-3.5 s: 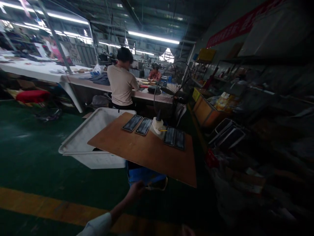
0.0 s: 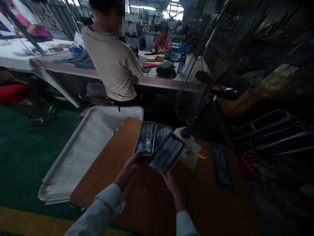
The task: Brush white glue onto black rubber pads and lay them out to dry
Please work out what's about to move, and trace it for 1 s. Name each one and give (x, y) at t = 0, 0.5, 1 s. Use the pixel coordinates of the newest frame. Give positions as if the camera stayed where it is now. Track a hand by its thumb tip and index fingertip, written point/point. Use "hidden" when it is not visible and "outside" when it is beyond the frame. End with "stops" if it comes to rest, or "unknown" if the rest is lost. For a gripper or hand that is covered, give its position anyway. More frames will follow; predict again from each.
black rubber pad with glue streaks: (146, 138) (147, 135) (147, 151)
black rubber pad with glue streaks: (166, 154) (154, 153) hidden
left hand: (143, 153)/(145, 152) (146, 151)/(147, 151) (136, 168)/(137, 166)
right hand: (160, 170)/(160, 170) (154, 169)/(152, 166) unknown

